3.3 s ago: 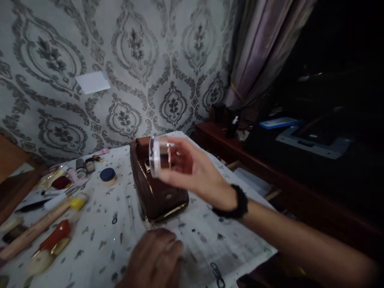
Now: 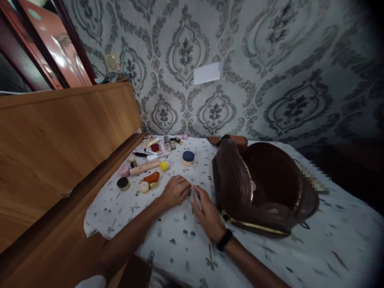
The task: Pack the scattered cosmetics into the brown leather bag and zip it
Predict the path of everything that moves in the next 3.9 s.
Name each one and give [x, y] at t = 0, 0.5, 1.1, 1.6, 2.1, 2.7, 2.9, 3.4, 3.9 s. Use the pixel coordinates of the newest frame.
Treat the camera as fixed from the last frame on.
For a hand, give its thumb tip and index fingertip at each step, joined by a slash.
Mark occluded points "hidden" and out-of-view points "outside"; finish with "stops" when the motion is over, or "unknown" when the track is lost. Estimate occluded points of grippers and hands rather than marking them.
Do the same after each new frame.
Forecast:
round dark green-lidded jar: [123, 183] [123, 183] [123, 183] [123, 183] [123, 183] [123, 183] [122, 182] [178, 193] [192, 199]
left hand: [187, 189]/[191, 190] [169, 175]/[170, 164] [168, 175]/[170, 169] [136, 165]/[139, 160] [132, 178]/[132, 172] [129, 184]/[122, 177] [127, 183]/[123, 177] [182, 198]/[178, 182] [199, 206]/[196, 187]
right hand: [193, 198]/[192, 185] [194, 201]/[190, 191] [193, 202]/[190, 193] [194, 203]/[189, 193] [194, 203]/[189, 194] [194, 203]/[189, 194] [195, 203]/[189, 194] [192, 206]/[190, 191] [192, 209]/[190, 190]

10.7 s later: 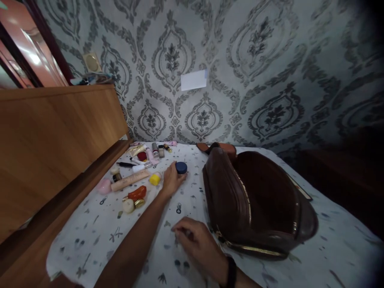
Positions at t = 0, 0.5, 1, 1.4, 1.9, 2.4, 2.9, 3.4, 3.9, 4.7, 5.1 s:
white bottle with silver cap: [140, 167] [140, 167] [144, 166] [148, 166] [153, 164] [182, 204] [309, 227] [283, 209] hidden hidden hidden
left hand: [185, 174]/[178, 162] [186, 174]/[177, 162] [150, 162]/[151, 160] [146, 167]/[149, 166] [154, 159]/[152, 158] [184, 210]/[183, 202] [229, 235]/[225, 221] [272, 277]/[290, 252] [263, 279]/[281, 251] [262, 276]/[283, 253] [261, 276]/[283, 255]
right hand: [175, 230]/[171, 237] [169, 221]/[169, 226] [171, 223]/[170, 226] [173, 224]/[170, 228] [173, 220]/[171, 215] [185, 214]/[182, 204] [348, 216]/[338, 197] [285, 196]/[287, 192] [250, 212]/[249, 213] [251, 214]/[239, 204] [252, 212]/[241, 203]

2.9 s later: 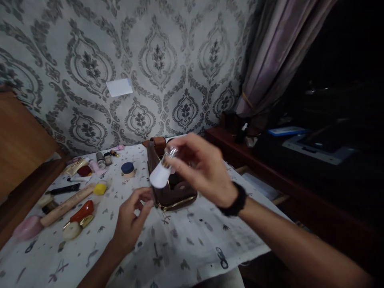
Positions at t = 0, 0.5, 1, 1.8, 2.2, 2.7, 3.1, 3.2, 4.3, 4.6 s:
white bottle with silver cap: [163, 169] [176, 167] hidden hidden hidden hidden [171, 173] stops
left hand: [151, 198]/[152, 191] [183, 210]/[187, 191] [182, 215]/[185, 193] [181, 213]/[185, 193] [181, 214]/[185, 194] [181, 214]/[185, 194] [180, 215]/[184, 193] [181, 215]/[184, 193] [125, 188]/[124, 177] [115, 188]/[116, 180]
right hand: [166, 157]/[168, 150] [174, 160]/[174, 157] [172, 179]/[171, 180] [172, 180]/[166, 177] [173, 178]/[168, 176] [174, 181]/[169, 176] [172, 173]/[168, 170] [171, 171]/[166, 168] [128, 236]/[121, 242] [108, 223]/[111, 225]

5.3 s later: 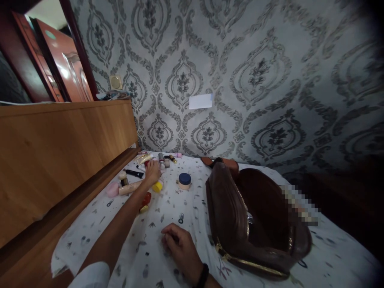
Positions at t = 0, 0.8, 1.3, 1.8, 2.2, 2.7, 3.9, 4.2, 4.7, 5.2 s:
foundation bottle with black cap: [167, 162] [167, 162] [170, 162] [173, 162] [178, 198] [177, 210] [173, 211] [176, 212] [177, 213] [180, 210]
left hand: [158, 170]/[158, 164] [163, 162]/[164, 161] [171, 164]/[170, 159] [174, 164]/[171, 160] [177, 206]/[180, 188] [176, 202]/[179, 195] [167, 190]/[170, 192] [174, 197]/[174, 196] [175, 200]/[175, 199] [181, 223]/[178, 196]
right hand: [163, 234]/[161, 236] [164, 236]/[161, 237] [163, 238]/[161, 238] [163, 231]/[162, 232] [176, 218]/[179, 205] [173, 220]/[174, 218] [173, 220]/[175, 227] [176, 220]/[178, 227] [177, 221]/[178, 229] [186, 224]/[183, 220]

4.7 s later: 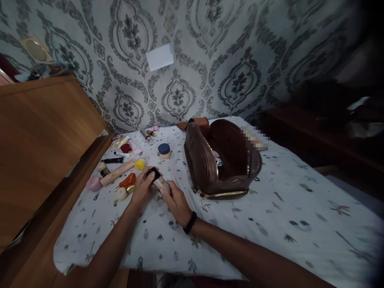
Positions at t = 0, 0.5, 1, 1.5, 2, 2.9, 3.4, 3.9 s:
foundation bottle with black cap: [160, 182] [160, 178] [178, 181] [204, 195] [231, 189] [233, 155] [226, 163] [225, 169]
left hand: [155, 171]/[156, 170] [162, 188]/[158, 167] [192, 202]/[188, 190] [208, 214]/[208, 194] [225, 214]/[222, 196] [221, 226]/[226, 231] stops
right hand: [161, 188]/[164, 193] [166, 187]/[164, 185] [190, 197]/[184, 180] [206, 207]/[204, 175] [232, 194]/[220, 158] [231, 163]/[228, 156] [231, 170]/[220, 159] [235, 172]/[224, 168]

